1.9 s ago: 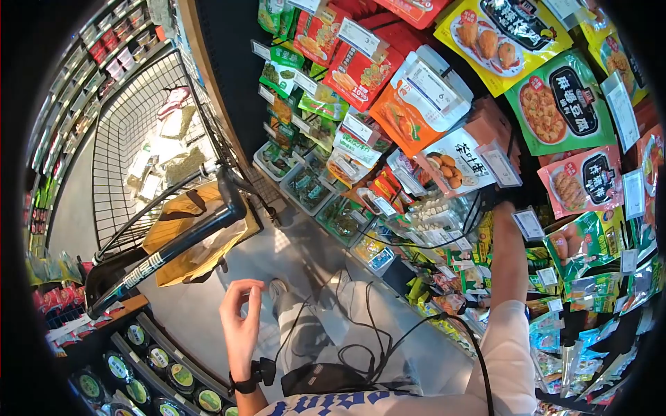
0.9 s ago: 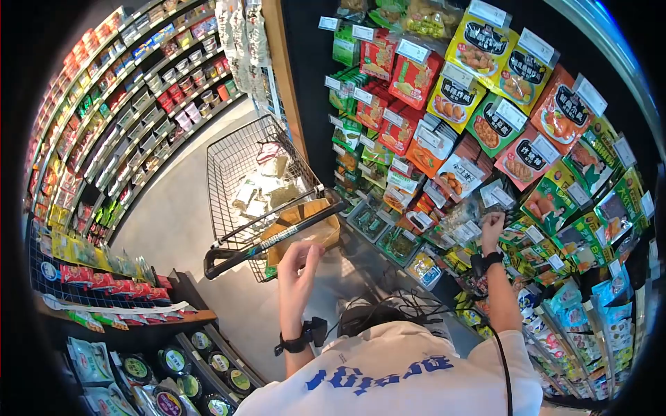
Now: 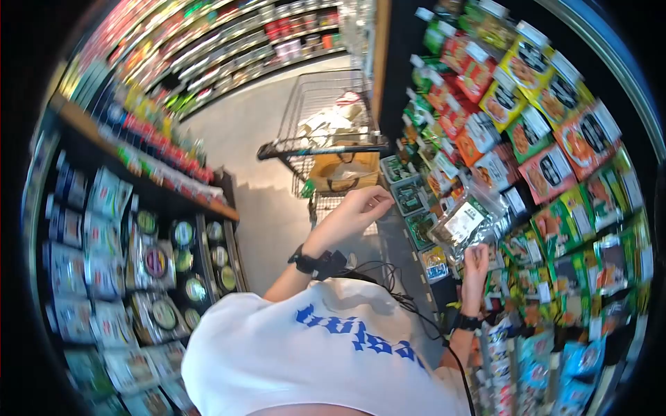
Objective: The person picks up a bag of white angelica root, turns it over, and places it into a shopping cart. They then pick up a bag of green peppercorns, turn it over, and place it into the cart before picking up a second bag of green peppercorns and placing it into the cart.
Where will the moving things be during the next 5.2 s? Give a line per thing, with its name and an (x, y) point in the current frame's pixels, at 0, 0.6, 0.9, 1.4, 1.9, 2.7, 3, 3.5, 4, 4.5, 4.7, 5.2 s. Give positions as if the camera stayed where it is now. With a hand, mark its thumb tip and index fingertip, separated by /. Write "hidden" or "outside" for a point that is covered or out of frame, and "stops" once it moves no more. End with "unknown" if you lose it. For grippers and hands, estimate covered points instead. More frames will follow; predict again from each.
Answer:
clear bag of green peppercorns: (465, 223) (320, 182) (236, 146) (220, 120) (241, 106) (213, 122) (202, 137) (227, 124) (265, 91) (276, 110) (280, 118) (235, 88)
pink cloth with black trim: (349, 100) (349, 100) (349, 100) (349, 100) (346, 98) (331, 79) (303, 78) (300, 92) (292, 113) (280, 93) (272, 87) (248, 108)
left hand: (390, 206)/(392, 201) (314, 208)/(322, 190) (226, 152)/(234, 141) (213, 118)/(219, 118) (225, 106)/(237, 105) (194, 126)/(210, 116) (184, 141)/(200, 131) (203, 127)/(223, 111) (250, 98)/(251, 97) (275, 101)/(277, 89) (277, 104)/(279, 93) (223, 110)/(237, 102)
right hand: (469, 250)/(472, 249) (350, 209)/(351, 201) (269, 146)/(268, 141) (309, 24)/(307, 25) (337, 101)/(343, 100) (322, 72)/(326, 67) (288, 73)/(292, 72) (289, 88)/(292, 81) (290, 131)/(273, 109) (269, 107)/(255, 90) (269, 87)/(258, 78) (240, 114)/(226, 94)

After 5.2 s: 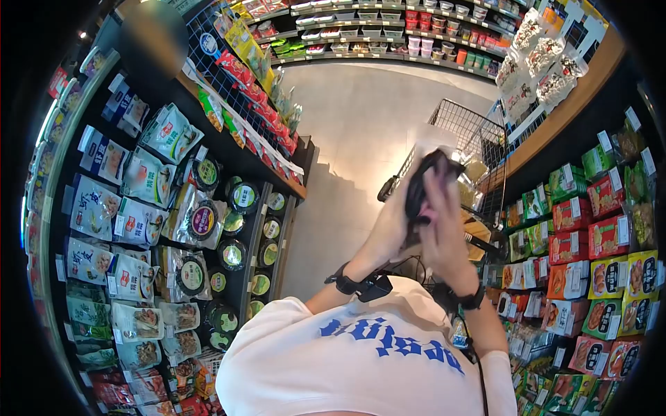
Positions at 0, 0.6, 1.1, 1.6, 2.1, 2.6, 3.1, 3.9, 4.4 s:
clear bag of green peppercorns: (429, 154) (351, 155) (432, 174) (458, 222) (391, 193) (318, 192) (373, 192) (451, 164) (453, 137)
pink cloth with black trim: (429, 189) (388, 194) (476, 189) (468, 176) (441, 187) (436, 211) (458, 196) (440, 164) (421, 193)
left hand: (404, 186)/(418, 169) (316, 155)/(365, 146) (392, 152)/(403, 137) (453, 196)/(462, 170) (392, 174)/(384, 148) (317, 180)/(312, 160) (376, 200)/(379, 177) (465, 170)/(456, 148) (457, 152)/(438, 122)
right hand: (431, 218)/(425, 174) (381, 228)/(360, 198) (460, 203)/(459, 184) (467, 202)/(471, 165) (428, 203)/(424, 190) (374, 208)/(379, 213) (401, 189)/(413, 176) (462, 148)/(457, 141) (454, 162)/(439, 168)

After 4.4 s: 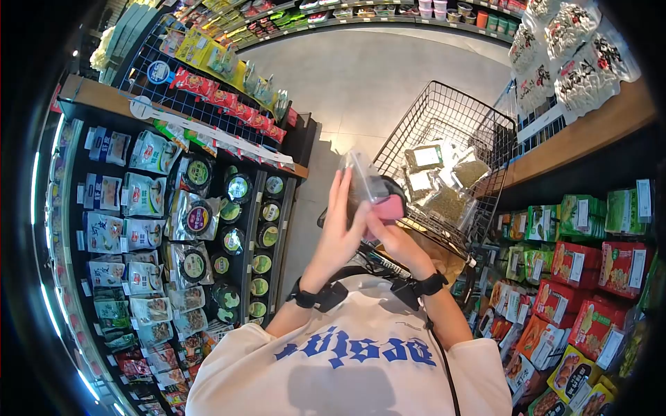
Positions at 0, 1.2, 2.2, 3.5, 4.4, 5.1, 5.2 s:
clear bag of green peppercorns: (363, 187) (335, 238) (353, 323) outside (479, 411) stops
pink cloth with black trim: (386, 206) (436, 117) stops
left hand: (368, 209)/(340, 168) (307, 221)/(314, 218) (342, 283)/(358, 299) outside (498, 402)/(498, 400) stops
right hand: (365, 219)/(358, 216) (374, 235)/(370, 219) (339, 354)/(359, 339) outside outside stops

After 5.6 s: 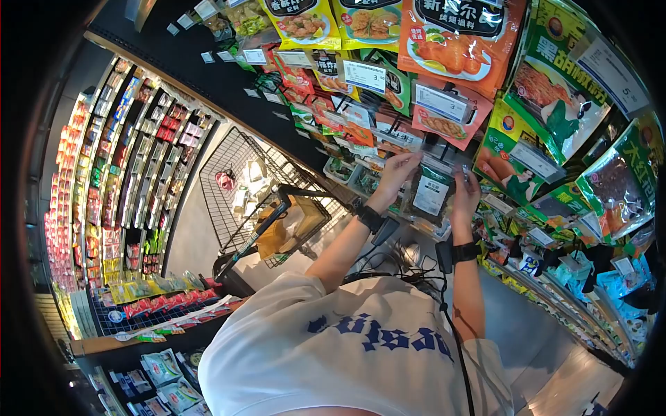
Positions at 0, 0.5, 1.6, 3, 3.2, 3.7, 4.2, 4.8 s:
clear bag of green peppercorns: (432, 190) (436, 184) (468, 159) hidden hidden hidden hidden hidden
clear bag of green peppercorns: (264, 193) (264, 193) (264, 193) (264, 193) (264, 193) (259, 183) (223, 173) (263, 197)
left hand: (416, 158)/(423, 160) (403, 163)/(407, 158) (221, 286)/(229, 276) (241, 190)/(244, 193) (257, 198)/(258, 202) (249, 184)/(248, 188) (211, 180)/(210, 184) (253, 220)/(249, 211)
right hand: (460, 169)/(456, 170) (452, 182)/(457, 181) (483, 156)/(485, 139) (378, 179)/(387, 170) (374, 194)/(390, 187) (361, 196)/(375, 189) (336, 174)/(340, 170) (328, 208)/(321, 214)

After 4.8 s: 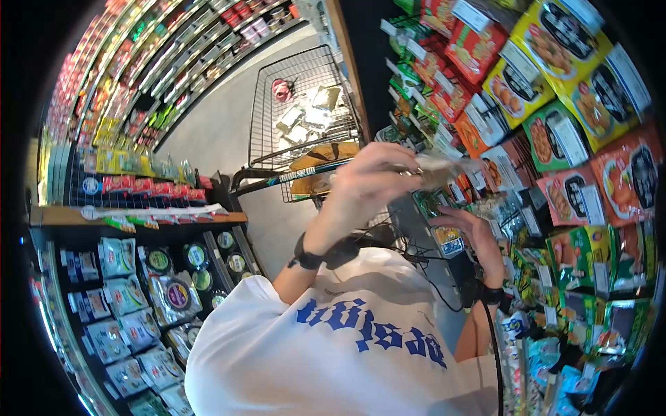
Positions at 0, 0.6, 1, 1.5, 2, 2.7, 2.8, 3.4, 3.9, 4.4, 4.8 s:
clear bag of green peppercorns: (435, 171) (450, 200) (425, 198) (462, 211) (487, 238) (503, 240) (504, 239) (508, 228) (523, 212) hidden hidden
left hand: (408, 189)/(418, 180) (401, 197)/(406, 152) (400, 200)/(408, 184) (445, 208)/(446, 190) (484, 236)/(481, 223) (497, 232)/(493, 224) (498, 230)/(495, 220) (499, 218)/(504, 210) (401, 165)/(409, 159) (327, 154)/(341, 149) (308, 145)/(319, 144)
right hand: (474, 219)/(446, 212) (422, 248)/(431, 218) (393, 253)/(416, 219) (434, 258)/(477, 232) (494, 259)/(496, 253) (510, 258)/(517, 253) (511, 257)/(516, 253) (519, 244)/(523, 243) (529, 214)/(542, 218) (509, 209)/(523, 209) (500, 204)/(515, 202)

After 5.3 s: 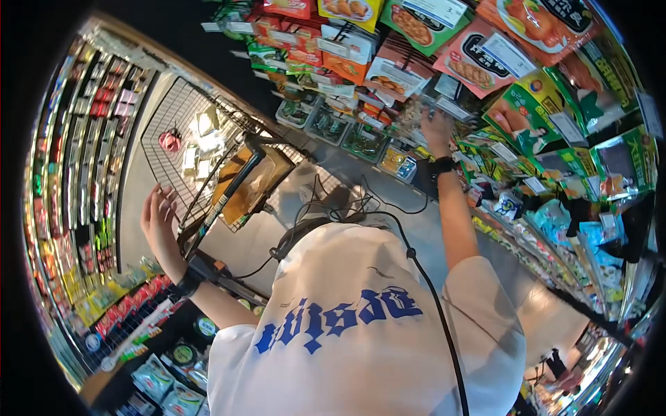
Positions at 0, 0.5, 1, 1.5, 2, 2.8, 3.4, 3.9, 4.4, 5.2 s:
clear bag of green peppercorns: (204, 168) (204, 168) (204, 168) (217, 162) (160, 162) (176, 118) (288, 133) (405, 162) (442, 147) (439, 122)
left hand: (154, 195)/(158, 185) (135, 151)/(141, 148) (199, 171)/(204, 175) (222, 170)/(222, 174) (169, 170)/(166, 168) (183, 142)/(177, 121) (266, 159)/(272, 126) (397, 160)/(390, 138) (433, 145)/(422, 121) (419, 121)/(411, 106)
right hand: (427, 109)/(437, 105) (407, 127)/(418, 120) (395, 148)/(408, 143) (400, 166)/(414, 155) (385, 133)/(393, 124) (398, 135)/(392, 130) (341, 165)/(345, 137) (422, 160)/(423, 155) (457, 149)/(458, 139) (455, 127)/(458, 121)

